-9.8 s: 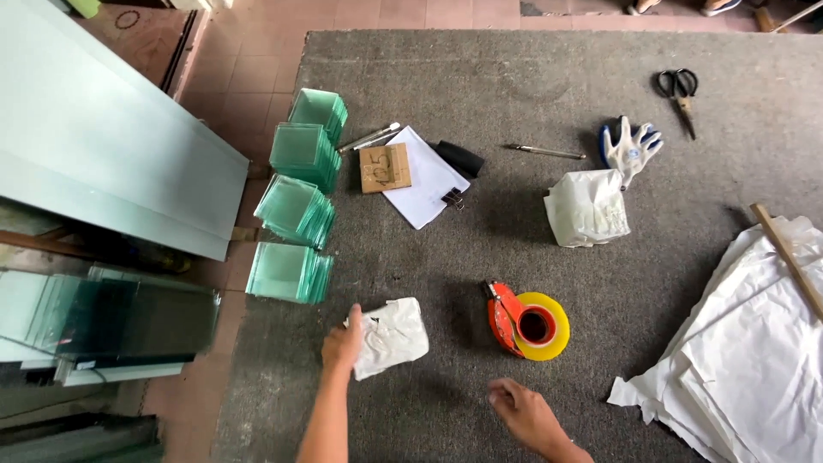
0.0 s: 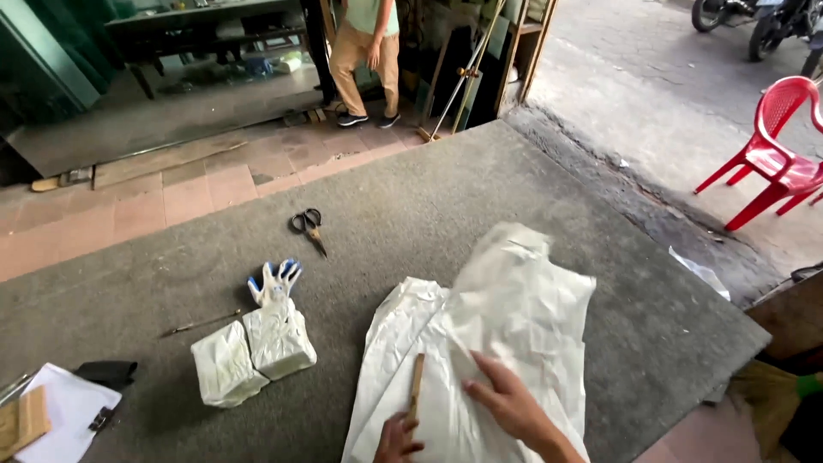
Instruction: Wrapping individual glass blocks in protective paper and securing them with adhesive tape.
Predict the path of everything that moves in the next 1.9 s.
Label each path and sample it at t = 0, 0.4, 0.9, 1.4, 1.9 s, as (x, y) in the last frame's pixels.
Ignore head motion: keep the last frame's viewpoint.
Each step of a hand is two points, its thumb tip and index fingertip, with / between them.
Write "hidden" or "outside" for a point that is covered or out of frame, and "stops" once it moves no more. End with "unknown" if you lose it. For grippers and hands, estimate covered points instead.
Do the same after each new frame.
wooden stick: (415, 390) (416, 396) (417, 404) (412, 412) (368, 413)
white wrapping paper sheet: (517, 328) (365, 381) (563, 320) (657, 318) (657, 318)
white wrapping paper sheet: (431, 412) (431, 412) (431, 412) (487, 387) (576, 406)
left hand: (383, 414)/(403, 402) outside/(325, 454) outside/(423, 447) outside/(395, 432) (443, 409)/(428, 391)
right hand: (467, 383)/(469, 354) (398, 444)/(398, 396) (604, 341)/(611, 352) (564, 429)/(585, 433) (557, 378)/(551, 379)

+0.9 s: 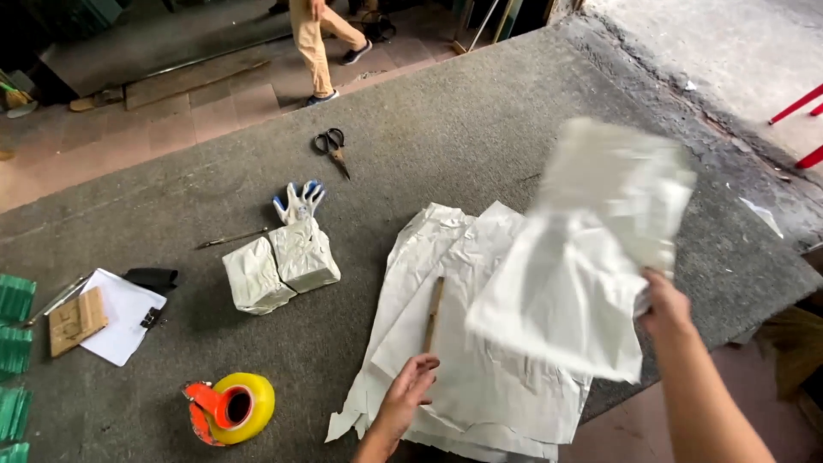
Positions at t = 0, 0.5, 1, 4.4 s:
orange tape dispenser with yellow roll: (229, 409) (229, 409) (229, 409) (193, 404)
wooden stick: (432, 322) (427, 331) (381, 319) (381, 319)
white wrapping paper sheet: (592, 251) (698, 252) (698, 252) hidden
white wrapping paper sheet: (469, 354) (504, 310) (598, 327) hidden
left hand: (426, 372)/(435, 359) (421, 385)/(411, 346) (457, 327)/(443, 311) unknown
right hand: (634, 274)/(640, 286) (577, 355)/(599, 360) (577, 305)/(570, 307) (248, 393)/(241, 392)

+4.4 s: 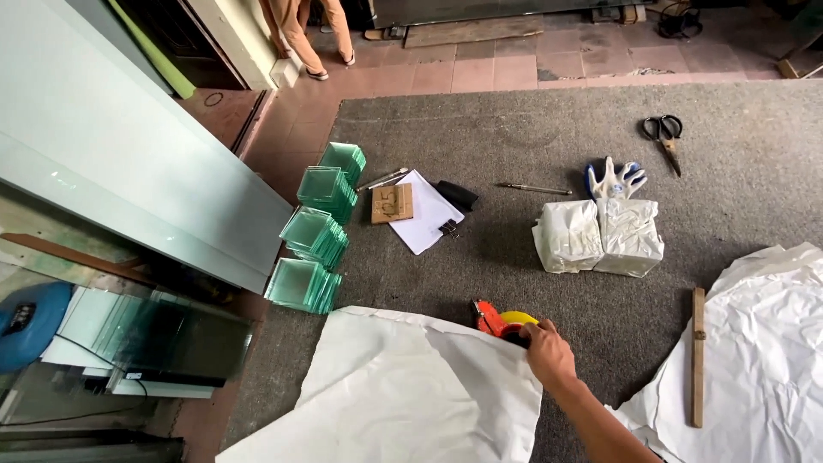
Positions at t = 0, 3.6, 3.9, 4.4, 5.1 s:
orange tape dispenser with yellow roll: (504, 324) hidden (650, 357) stops
white wrapping paper sheet: hidden hidden (468, 292) (468, 292) (470, 364)
white wrapping paper sheet: hidden hidden hidden (458, 396) (475, 439)

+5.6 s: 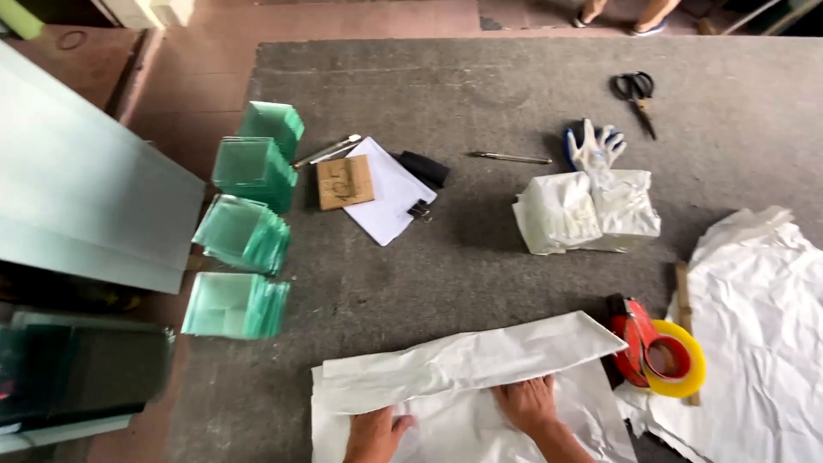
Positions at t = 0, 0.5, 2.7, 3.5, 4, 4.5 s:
white wrapping paper sheet: (463, 364) (493, 317) hidden (476, 298) stops
white wrapping paper sheet: (463, 431) (476, 409) hidden (491, 408) stops
left hand: (414, 420)/(392, 385) (500, 360)/(494, 321) (466, 302)/(451, 280) unknown
right hand: (491, 387)/(503, 367) (506, 357)/(524, 333) unknown

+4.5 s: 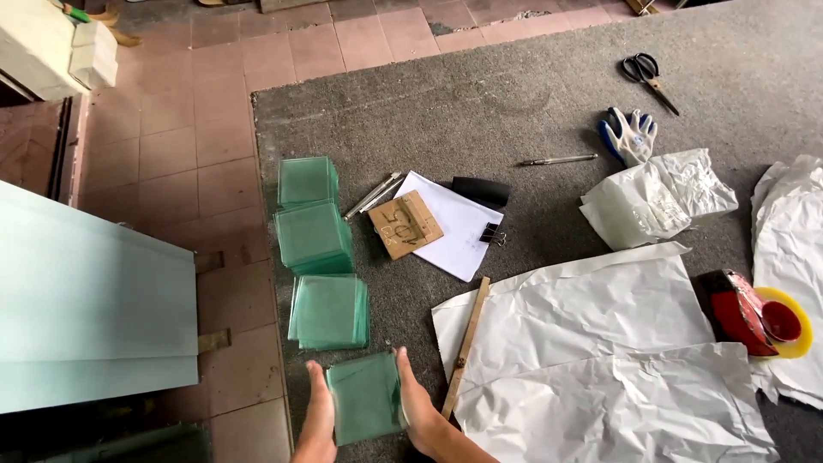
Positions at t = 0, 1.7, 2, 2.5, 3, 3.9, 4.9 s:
white wrapping paper sheet: (611, 409) (611, 409) (611, 409) (611, 409) (611, 409) (611, 409) outside
stack of green glass squares: (365, 397) outside (654, 425) (639, 410) (657, 414) stops
left hand: (310, 360)/(307, 369) (541, 461)/(542, 433) (598, 428)/(588, 405) (582, 428)/(571, 405) (575, 409)/(546, 389) (581, 346)/(573, 352) outside
right hand: (404, 348)/(391, 351) (644, 432)/(601, 404) (660, 375)/(616, 364) (642, 359)/(607, 355) (730, 346)/(672, 344) (719, 417)/(679, 394) (784, 374)/(776, 385)

